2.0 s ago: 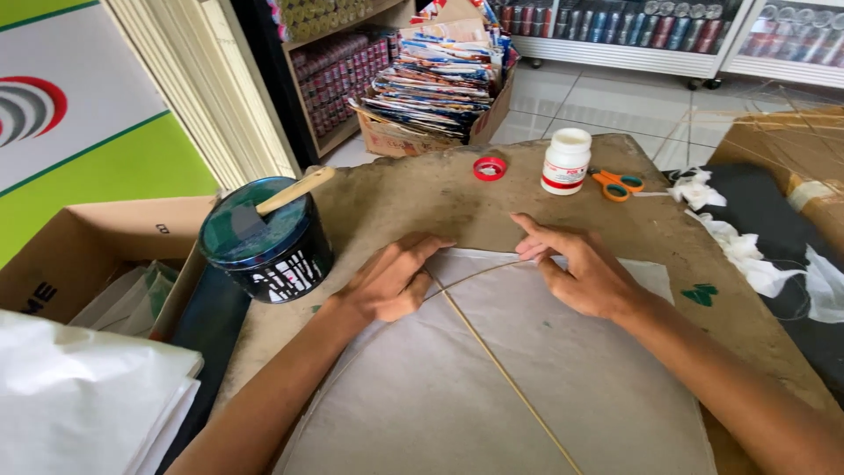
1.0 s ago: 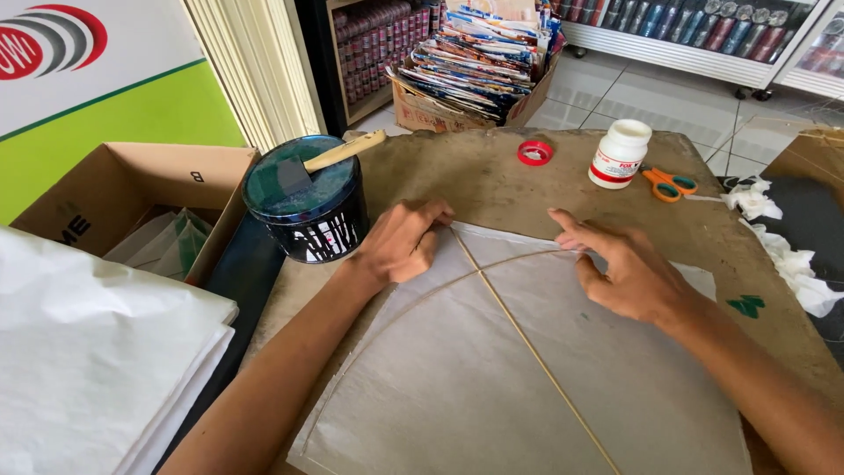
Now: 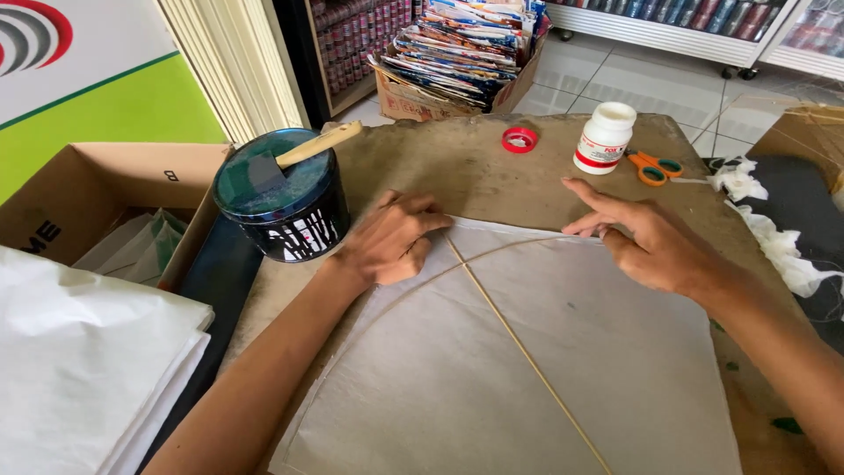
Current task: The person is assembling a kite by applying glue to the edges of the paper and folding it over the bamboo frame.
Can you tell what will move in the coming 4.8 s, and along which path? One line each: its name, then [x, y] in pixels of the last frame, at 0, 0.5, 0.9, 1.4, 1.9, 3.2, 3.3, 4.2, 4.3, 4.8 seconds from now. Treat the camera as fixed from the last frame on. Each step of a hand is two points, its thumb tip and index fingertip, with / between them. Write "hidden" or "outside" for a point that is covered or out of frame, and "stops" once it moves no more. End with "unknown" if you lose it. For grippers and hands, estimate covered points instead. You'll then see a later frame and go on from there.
white paper kite with bamboo frame: [521, 348] [521, 353] [506, 357] [507, 359] [507, 357] [516, 377] [517, 378] [503, 366] stops
left hand: [424, 246]/[451, 227] [408, 236]/[455, 209] [415, 234]/[450, 228] [419, 237]/[448, 232] [415, 237]/[447, 233] [620, 263]/[616, 241] [635, 262]/[635, 238] [647, 261]/[678, 254] stops
right hand: [616, 234]/[565, 181] [593, 235]/[559, 191] [570, 219]/[544, 185] [616, 234]/[592, 190] [626, 231]/[601, 190] [682, 274]/[659, 217] [690, 275]/[668, 226] [717, 269]/[687, 263] [719, 269]/[686, 260] [721, 273]/[696, 266]

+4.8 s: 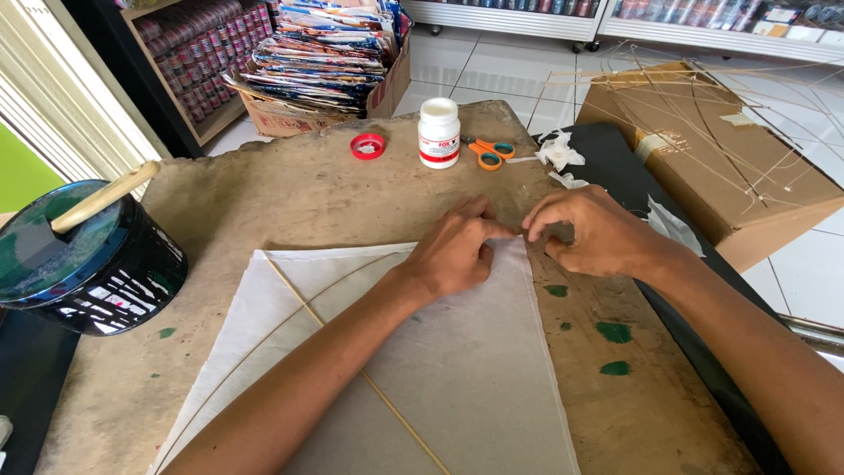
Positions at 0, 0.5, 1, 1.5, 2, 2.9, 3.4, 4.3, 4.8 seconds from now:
white paper kite with bamboo frame: [373, 379] [374, 380] [372, 379] [371, 377] [374, 379] [385, 385] [383, 369] [437, 357] [461, 343]
left hand: [484, 244]/[515, 236] [486, 247]/[510, 249] [486, 239]/[504, 242] [487, 248]/[492, 259] [482, 262]/[484, 266] [357, 255]/[372, 239] [256, 252]/[277, 237] [393, 191]/[392, 169] [424, 203]/[414, 187]
right hand: [547, 242]/[527, 240] [552, 247]/[528, 250] [553, 253]/[525, 254] [550, 253]/[533, 254] [550, 256]/[537, 259] [468, 249]/[454, 240] [358, 254]/[351, 248] [444, 211]/[434, 175] [466, 200]/[464, 155]

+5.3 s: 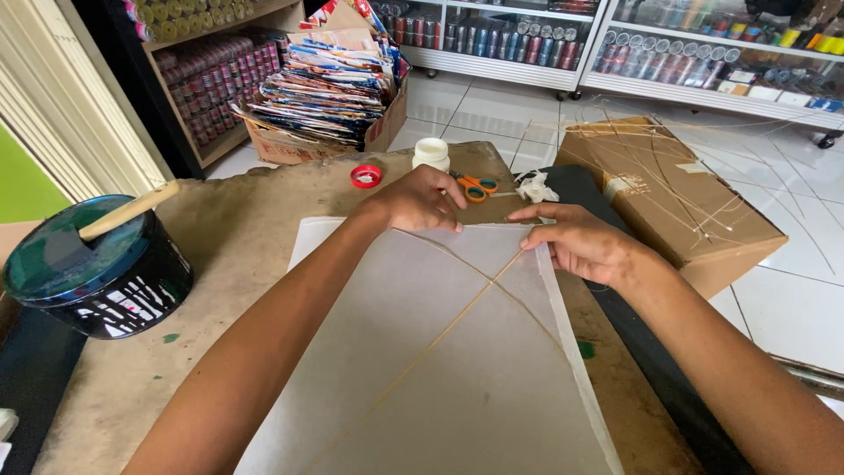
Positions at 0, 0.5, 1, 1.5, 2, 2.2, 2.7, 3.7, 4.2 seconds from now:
white paper kite with bamboo frame: [429, 350] [434, 363] [426, 379] [426, 376] [422, 380] [412, 382] [396, 370] [379, 363] [383, 358]
left hand: [458, 228]/[466, 205] [469, 243]/[493, 230] [431, 244]/[453, 234] [462, 245]/[487, 235] [437, 211]/[440, 187] [424, 215]/[436, 194] [449, 215]/[460, 198] [438, 223]/[447, 214] [441, 221]/[452, 212]
right hand: [521, 244]/[507, 215] [547, 277]/[526, 252] [533, 292]/[501, 260] [506, 281]/[494, 253] [501, 283]/[489, 245] [500, 287]/[486, 249] [488, 261]/[482, 231] [490, 256]/[483, 231] [498, 251]/[487, 230]

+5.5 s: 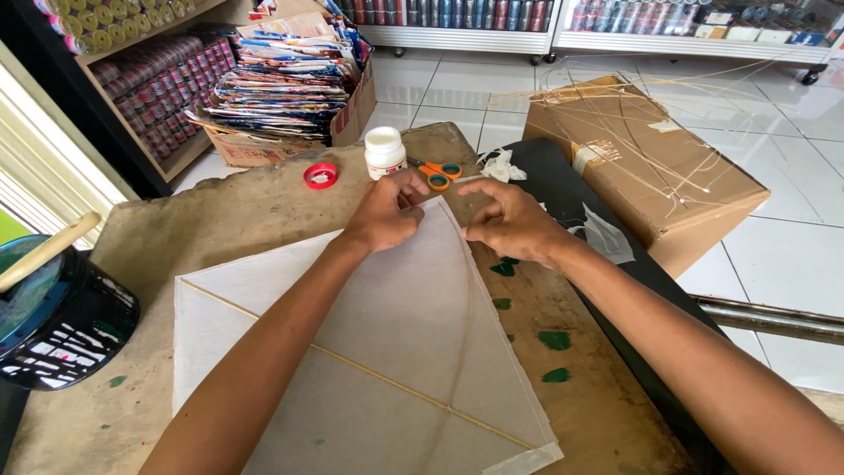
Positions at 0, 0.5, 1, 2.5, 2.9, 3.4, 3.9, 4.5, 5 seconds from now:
left hand: [416, 212]/[427, 195] [421, 210]/[432, 195] [406, 195]/[396, 185] [402, 189]/[385, 148] [396, 187]/[383, 151] [394, 186]/[383, 153] [402, 189]/[382, 149] [399, 184]/[381, 144] [405, 187]/[390, 144]
right hand: [474, 233]/[456, 196] [476, 232]/[462, 196] [476, 223]/[466, 199] [397, 188]/[392, 161] [391, 187]/[384, 160] [392, 189]/[388, 158] [399, 186]/[392, 151] [402, 189]/[405, 137] [409, 180]/[396, 158]

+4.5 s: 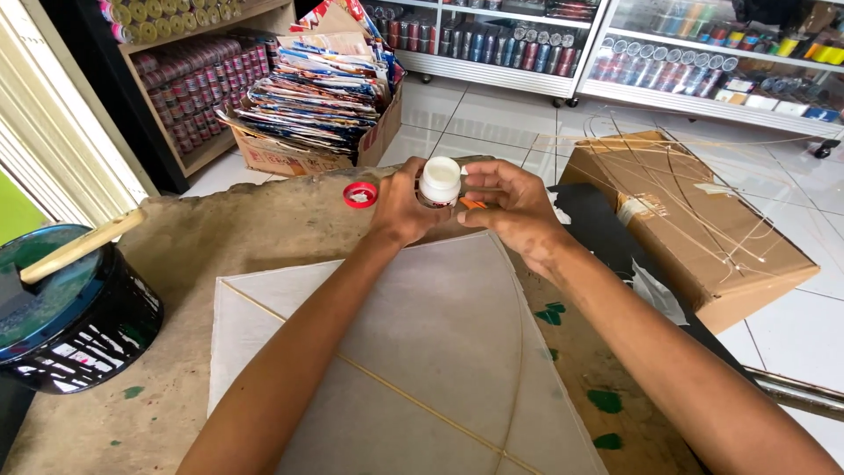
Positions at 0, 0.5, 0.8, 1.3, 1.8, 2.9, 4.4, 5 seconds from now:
white paper kite with bamboo frame: [382, 380] [382, 380] [382, 380] [382, 380] [382, 380] [392, 390] [390, 394] [395, 397]
left hand: [445, 214]/[431, 172] [451, 218]/[442, 173] [452, 219]/[444, 173] [449, 219]/[442, 175] [450, 218]/[439, 175] [494, 277]/[495, 263] [466, 286]/[483, 248] [465, 284]/[481, 249]
right hand: [457, 222]/[465, 169] [459, 211]/[448, 188] [460, 215]/[454, 190] [464, 217]/[459, 193] [457, 220]/[461, 180] [508, 281]/[508, 242] [505, 272]/[501, 240] [503, 273]/[498, 244]

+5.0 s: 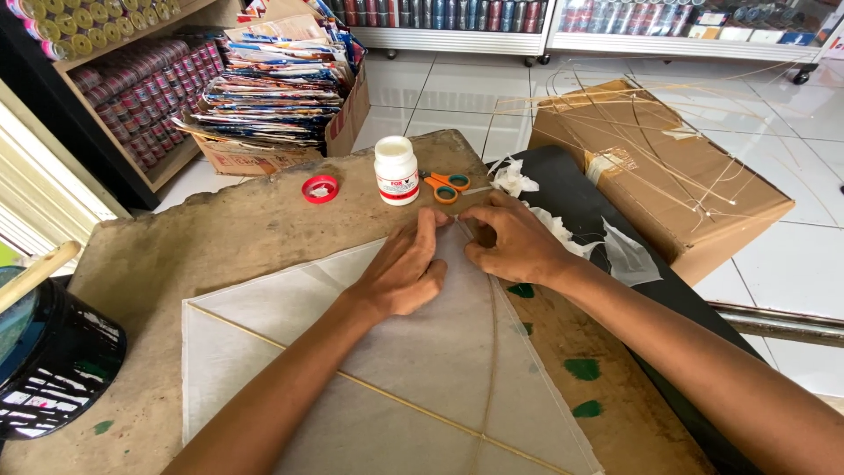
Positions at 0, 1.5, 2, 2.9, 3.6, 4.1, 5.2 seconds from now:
left hand: [432, 266]/[445, 228] [436, 264]/[463, 243] [436, 264]/[466, 242] [435, 263]/[467, 235] [430, 265]/[443, 225] [431, 266]/[446, 229] [435, 263]/[468, 238]
right hand: [471, 249]/[464, 220] [517, 287]/[493, 278] [530, 284]/[493, 264] [531, 274]/[494, 258] [484, 247]/[454, 223] [487, 243]/[463, 227] [524, 279]/[484, 252]

